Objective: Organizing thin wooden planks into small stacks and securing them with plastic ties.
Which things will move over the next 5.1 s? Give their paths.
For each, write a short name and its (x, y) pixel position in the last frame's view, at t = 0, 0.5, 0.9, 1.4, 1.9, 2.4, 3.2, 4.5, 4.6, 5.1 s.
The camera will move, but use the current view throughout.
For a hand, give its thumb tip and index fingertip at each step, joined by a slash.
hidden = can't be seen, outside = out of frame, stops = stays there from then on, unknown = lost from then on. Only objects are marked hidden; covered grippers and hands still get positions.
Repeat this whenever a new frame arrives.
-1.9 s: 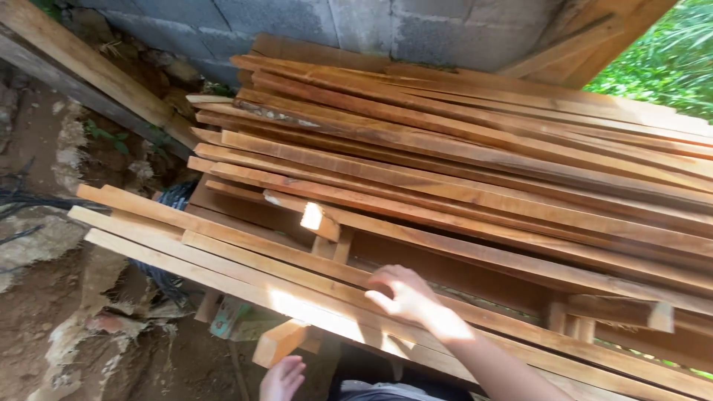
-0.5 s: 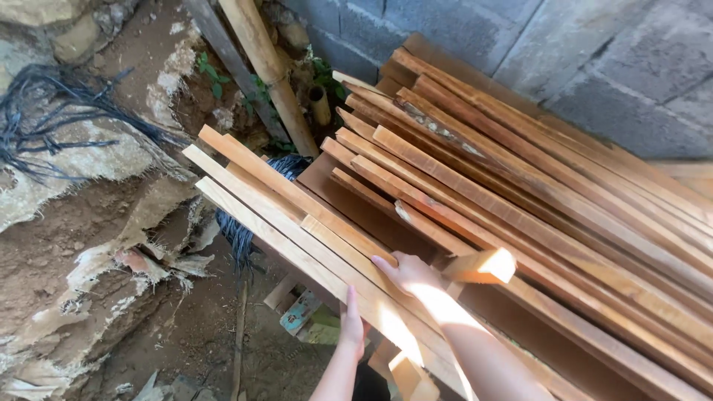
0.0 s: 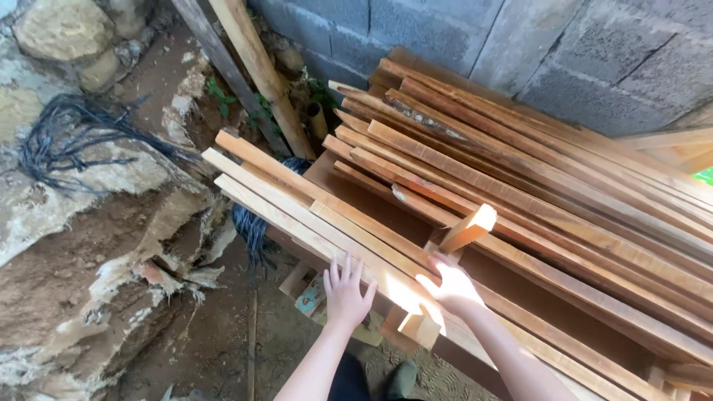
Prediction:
small stack of thin wooden planks: (403, 283) (424, 289) (424, 289) (424, 289) (424, 289) (424, 289) (424, 289) (402, 283) (408, 294) (411, 279)
dark plastic tie: hidden hidden hidden hidden (291, 254) (359, 202) (401, 235) (398, 328) (398, 334) (420, 289)
left hand: (376, 285)/(361, 259) (300, 276)/(305, 264) (255, 244)/(263, 227) (268, 257)/(276, 238) (264, 252)/(270, 241) (274, 249)/(265, 244) (411, 256)/(407, 266) unknown
right hand: (418, 280)/(432, 255) (318, 240)/(321, 236) (283, 244)/(289, 245) (287, 250)/(296, 248) (308, 253)/(305, 261) (405, 225)/(403, 232) (408, 238)/(410, 222) (382, 227)/(392, 239) (387, 232)/(397, 242) (436, 247)/(420, 246)

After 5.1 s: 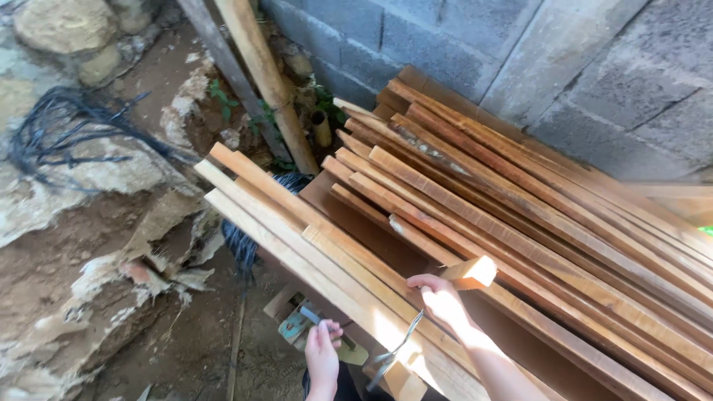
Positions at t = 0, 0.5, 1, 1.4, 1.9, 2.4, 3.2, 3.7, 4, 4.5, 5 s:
dark plastic tie: (407, 334) (406, 324) (403, 302) (402, 285) (381, 244) (345, 236) (344, 242) (368, 257) (366, 258) (365, 264) (364, 263)
left hand: (325, 326)/(338, 325) (328, 338)/(335, 332) (303, 340)/(309, 334) (298, 338)/(301, 329) (338, 307)/(342, 305) (372, 259)/(369, 270) (395, 239)/(388, 241) (371, 266)/(374, 275) (378, 256)/(376, 265) (377, 262)/(379, 260) (382, 268)/(378, 265)
right hand: (426, 290)/(410, 287) (415, 284)/(408, 276) (409, 271)/(402, 269) (399, 253)/(392, 254) (377, 253)/(372, 248) (371, 280)/(365, 278) (379, 263)/(377, 267) (383, 254)/(375, 257) (383, 254)/(375, 257) (382, 254)/(380, 256) (383, 267)/(374, 258)

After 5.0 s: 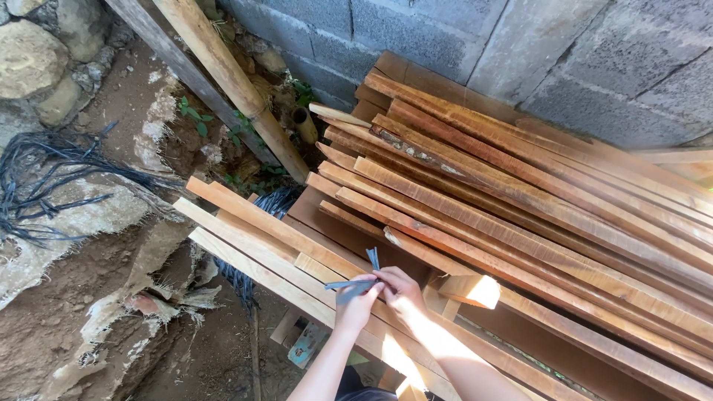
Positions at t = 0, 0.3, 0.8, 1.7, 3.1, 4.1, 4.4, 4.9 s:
dark plastic tie: (363, 283) (364, 283) (371, 276) (379, 282) (382, 279) (384, 289) (374, 290) (372, 265)
left hand: (382, 286)/(378, 282) (382, 286)/(379, 289) (377, 277)/(375, 278) (375, 296)/(379, 296) (375, 286)/(377, 267) (381, 296)/(383, 297) (376, 307)/(361, 281) (377, 275)/(379, 279)
right hand: (383, 284)/(372, 276) (385, 291)/(381, 295) (380, 282)/(373, 276) (391, 263)/(382, 266) (382, 266)/(378, 275) (374, 268)/(372, 275) (377, 259)/(373, 271) (386, 257)/(379, 263)

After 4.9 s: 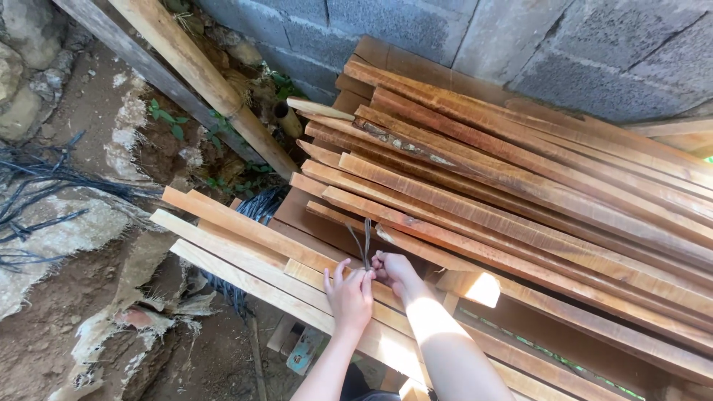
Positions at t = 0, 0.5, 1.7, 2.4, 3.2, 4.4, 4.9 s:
dark plastic tie: (367, 262) (377, 276) (378, 279) (377, 276) (371, 254) (368, 259) (377, 271)
left hand: (372, 274)/(375, 277) (376, 286)/(378, 284) (378, 288)/(378, 289) (377, 286)/(378, 287) (373, 260)/(373, 275) (375, 275)/(373, 281) (380, 280)/(376, 289)
right hand: (381, 252)/(374, 258) (374, 255)/(367, 259) (376, 270)/(375, 283) (382, 277)/(373, 274) (373, 257)/(371, 264) stops

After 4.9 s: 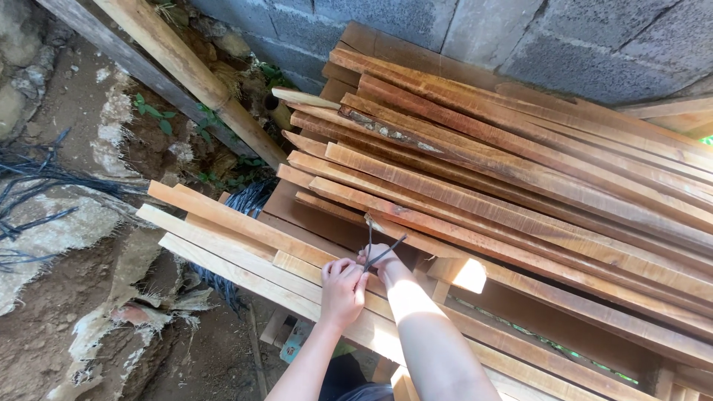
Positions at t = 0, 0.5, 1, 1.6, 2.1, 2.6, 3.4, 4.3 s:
left hand: (370, 273)/(366, 283) (354, 256)/(356, 260) (358, 246)/(359, 248) (351, 269)/(350, 267) (354, 261)/(353, 264) (356, 266)/(354, 267) (354, 262)/(352, 263) (362, 252)/(358, 253)
right hand: (362, 254)/(360, 256) (358, 246)/(357, 246) (358, 257)/(357, 266) (361, 255)/(359, 264) (364, 265)/(360, 256) (365, 265)/(363, 267) (371, 271)/(379, 272) (363, 259)/(358, 261)

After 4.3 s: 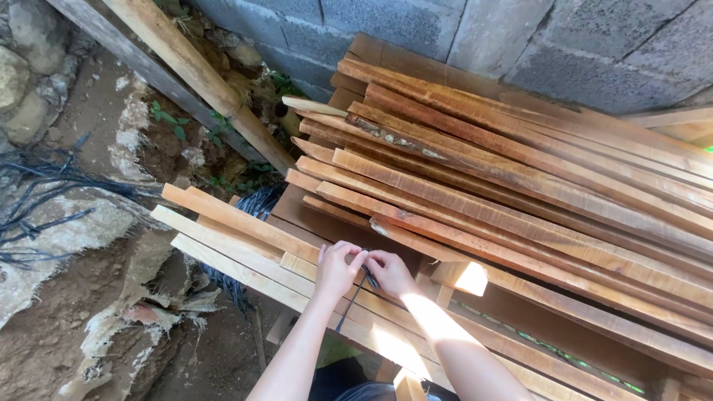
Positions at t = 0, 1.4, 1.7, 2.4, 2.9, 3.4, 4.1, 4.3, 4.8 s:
small stack of thin wooden planks: (397, 326) (402, 325) (403, 325) (406, 325) (392, 345) stops
dark plastic tie: (364, 273) (359, 292) stops
dark plastic tie: hidden hidden hidden hidden hidden (237, 304) (243, 298) (249, 306) (255, 297)
left hand: (366, 257)/(362, 258) (329, 296)/(289, 296) (333, 305)/(333, 308) (336, 303)/(339, 304) (306, 329)/(310, 324) (227, 299)/(235, 294) (238, 295)/(245, 289) (244, 293)/(248, 287) (244, 297)/(245, 288)
right hand: (367, 264)/(362, 265) (356, 272)/(365, 268) (350, 291)/(367, 281) (350, 287)/(369, 264) (338, 272)/(350, 240) (245, 304)/(245, 292) (249, 284)/(260, 294) (253, 289)/(264, 293) (266, 308)/(263, 307)

